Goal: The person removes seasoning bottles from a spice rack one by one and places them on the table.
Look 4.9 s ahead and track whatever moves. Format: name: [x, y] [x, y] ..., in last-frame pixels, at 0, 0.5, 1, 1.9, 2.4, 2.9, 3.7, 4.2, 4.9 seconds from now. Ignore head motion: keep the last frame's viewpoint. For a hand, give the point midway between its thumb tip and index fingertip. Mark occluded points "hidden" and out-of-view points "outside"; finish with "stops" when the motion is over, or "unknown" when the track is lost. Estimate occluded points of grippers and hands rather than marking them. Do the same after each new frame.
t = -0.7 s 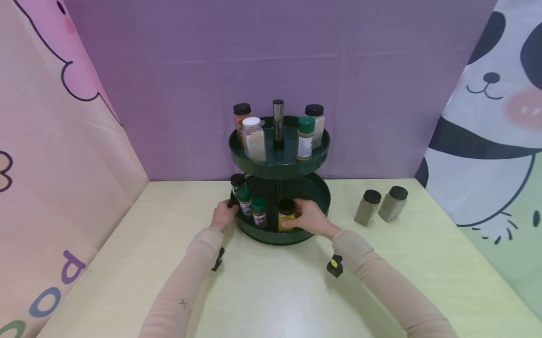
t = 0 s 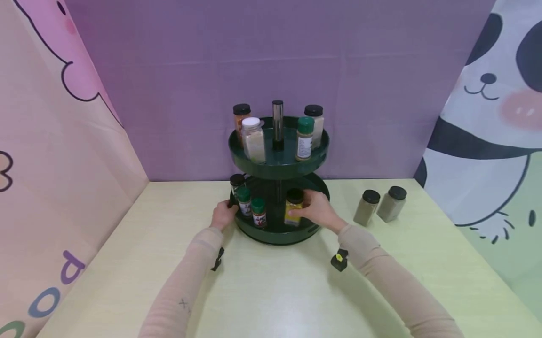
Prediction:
black-lidded yellow spice jar: [293, 207] [305, 201] [320, 199] [345, 206] [357, 211] [370, 216] [389, 220] [393, 221] [396, 225]
right hand: [292, 205] [304, 199] [319, 196] [344, 202] [356, 207] [369, 212] [390, 215] [394, 216] [396, 220]

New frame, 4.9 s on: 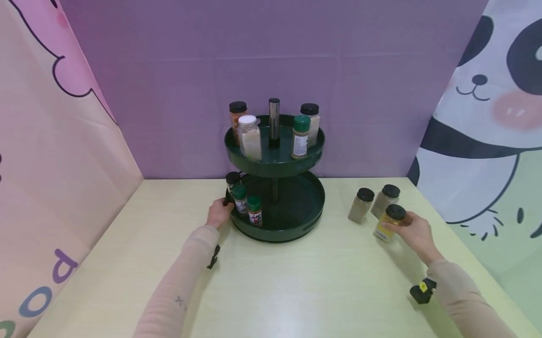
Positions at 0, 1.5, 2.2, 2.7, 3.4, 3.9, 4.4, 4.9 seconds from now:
left hand: [232, 202] [232, 201] [227, 200] [220, 204] [229, 208] [250, 207] [257, 209] [257, 208]
right hand: [390, 218] [397, 213] [359, 195] [329, 184] [323, 195] stops

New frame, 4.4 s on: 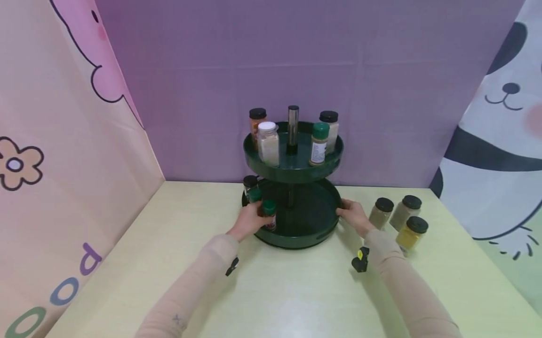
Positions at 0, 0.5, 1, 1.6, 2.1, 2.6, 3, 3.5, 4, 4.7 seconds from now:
small green-capped red spice bottle: [269, 215] [269, 215] [270, 213] [265, 210] [256, 206] [249, 202] [243, 200] [236, 199] [225, 193] [208, 193]
left hand: [273, 213] [273, 213] [274, 211] [270, 205] [260, 200] [253, 196] [247, 195] [241, 194] [229, 188] [212, 187]

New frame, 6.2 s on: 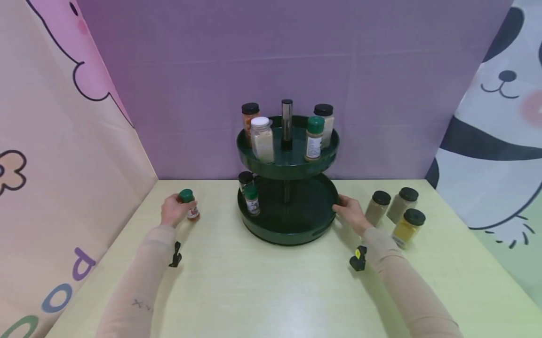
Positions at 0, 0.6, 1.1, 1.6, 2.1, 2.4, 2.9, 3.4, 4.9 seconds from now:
left hand: [191, 199] [191, 201] [191, 202] [191, 202] [190, 196] [191, 188] [219, 185] [239, 191] [255, 196]

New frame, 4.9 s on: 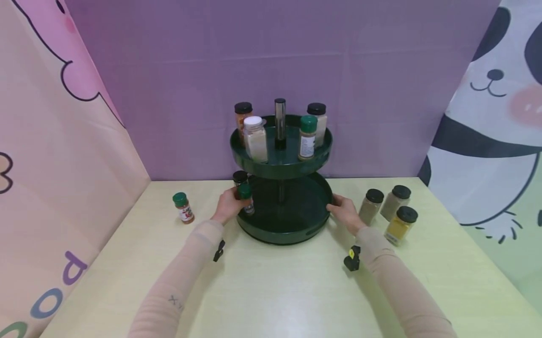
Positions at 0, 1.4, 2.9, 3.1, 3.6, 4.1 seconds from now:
small green-capped pale spice bottle: [246, 199] [246, 196] [218, 192] [215, 193] [209, 197] [207, 199]
left hand: [250, 196] [249, 191] [221, 186] [218, 188] [211, 192] [209, 193]

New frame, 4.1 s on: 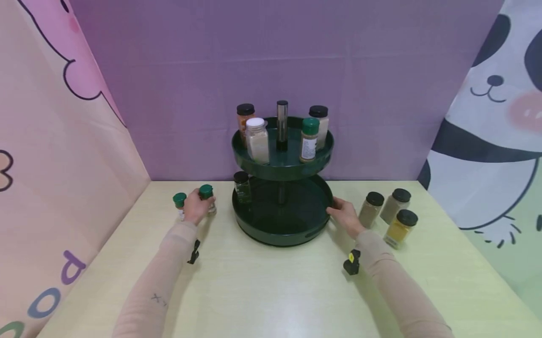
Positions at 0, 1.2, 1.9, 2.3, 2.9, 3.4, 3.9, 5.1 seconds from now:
left hand: [209, 194] [209, 196] [209, 185] [217, 177] [235, 180] [245, 183] stops

